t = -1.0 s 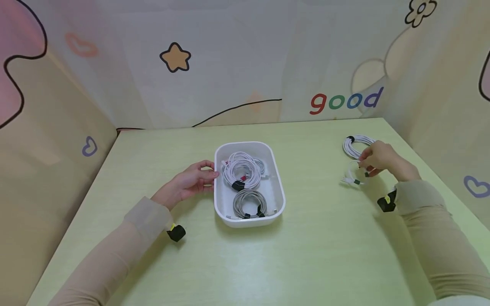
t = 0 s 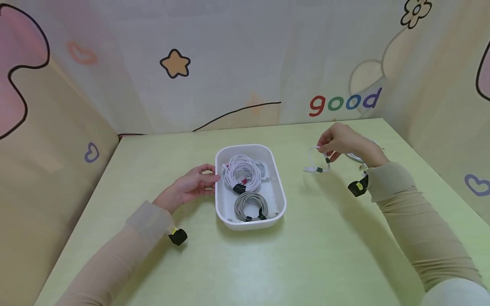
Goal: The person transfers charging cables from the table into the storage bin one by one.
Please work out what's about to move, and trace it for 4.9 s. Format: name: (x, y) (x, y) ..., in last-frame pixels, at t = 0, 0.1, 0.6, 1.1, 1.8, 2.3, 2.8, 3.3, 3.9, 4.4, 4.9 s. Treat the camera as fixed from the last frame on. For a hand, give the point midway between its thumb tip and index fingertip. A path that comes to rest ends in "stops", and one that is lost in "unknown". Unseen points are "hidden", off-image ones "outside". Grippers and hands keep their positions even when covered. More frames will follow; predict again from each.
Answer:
short white charging cable: (318, 161) (314, 160) (294, 162) (275, 170) (264, 184) (271, 185) stops
coiled white cable with black straps: (364, 150) (364, 150) (364, 150) (364, 150) (364, 150) (364, 150) (364, 150) (360, 149) (357, 148) (353, 147) (347, 146)
right hand: (316, 150) (311, 151) (291, 152) (274, 159) (265, 164) (315, 137) (367, 146) (369, 155) (370, 151) (364, 151) (358, 149)

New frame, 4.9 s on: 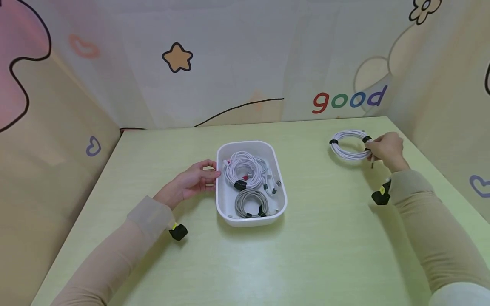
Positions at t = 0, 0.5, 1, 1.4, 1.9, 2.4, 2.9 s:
coiled white cable with black straps: (351, 144) (339, 140) (326, 137) (316, 137) (301, 140) (283, 145) (269, 153)
right hand: (362, 147) (351, 142) (338, 138) (329, 136) (314, 137) (297, 140) (283, 147)

